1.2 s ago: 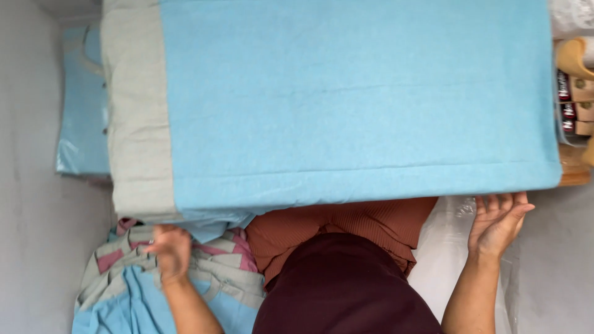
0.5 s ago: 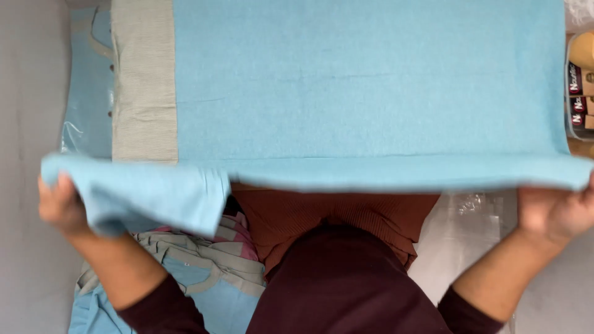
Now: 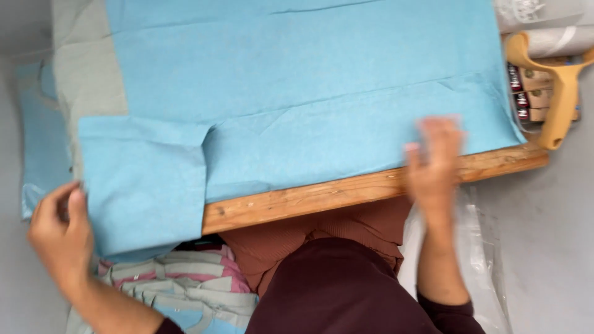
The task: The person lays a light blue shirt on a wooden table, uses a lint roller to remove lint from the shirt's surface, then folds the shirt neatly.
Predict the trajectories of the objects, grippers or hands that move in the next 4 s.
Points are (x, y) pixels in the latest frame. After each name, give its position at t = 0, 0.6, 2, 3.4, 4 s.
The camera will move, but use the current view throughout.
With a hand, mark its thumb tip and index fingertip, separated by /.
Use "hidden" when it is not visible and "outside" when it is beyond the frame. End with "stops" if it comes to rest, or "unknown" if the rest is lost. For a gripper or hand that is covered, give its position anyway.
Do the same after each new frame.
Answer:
light blue shirt with grey yoke and cuffs: (283, 97) (284, 92) (279, 113) (288, 107) (287, 102)
left hand: (72, 194)/(73, 183) (72, 259)/(71, 231) (81, 232)/(73, 246) (91, 195)/(80, 184) (110, 203)/(87, 175)
right hand: (406, 145)/(413, 124) (442, 127)/(465, 97) (504, 171)/(515, 167) (446, 142)/(471, 110) (310, 6)/(292, 1)

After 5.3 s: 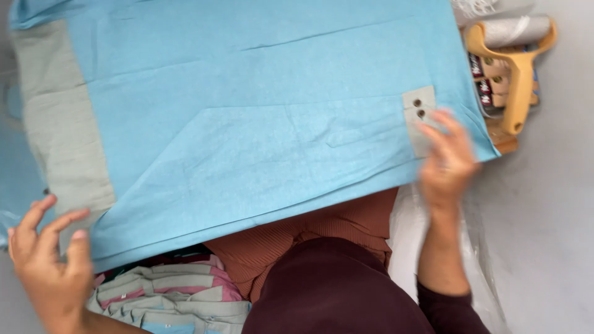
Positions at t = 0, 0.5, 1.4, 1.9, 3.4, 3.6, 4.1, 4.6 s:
light blue shirt with grey yoke and cuffs: (255, 107) (254, 99) (251, 101) (247, 96) (252, 128) (256, 132) (243, 132) (258, 137)
left hand: (85, 239)/(95, 214) (125, 204)/(107, 172) (145, 155)/(141, 139) (164, 195)/(158, 151) outside/(19, 147) (6, 122)/(16, 125) outside outside
right hand: (432, 148)/(412, 127) (392, 134)/(400, 97) (341, 97)/(344, 89) (371, 129)/(372, 90) (436, 77)/(420, 74) (433, 87)/(414, 81) (424, 12)/(400, 0) unknown

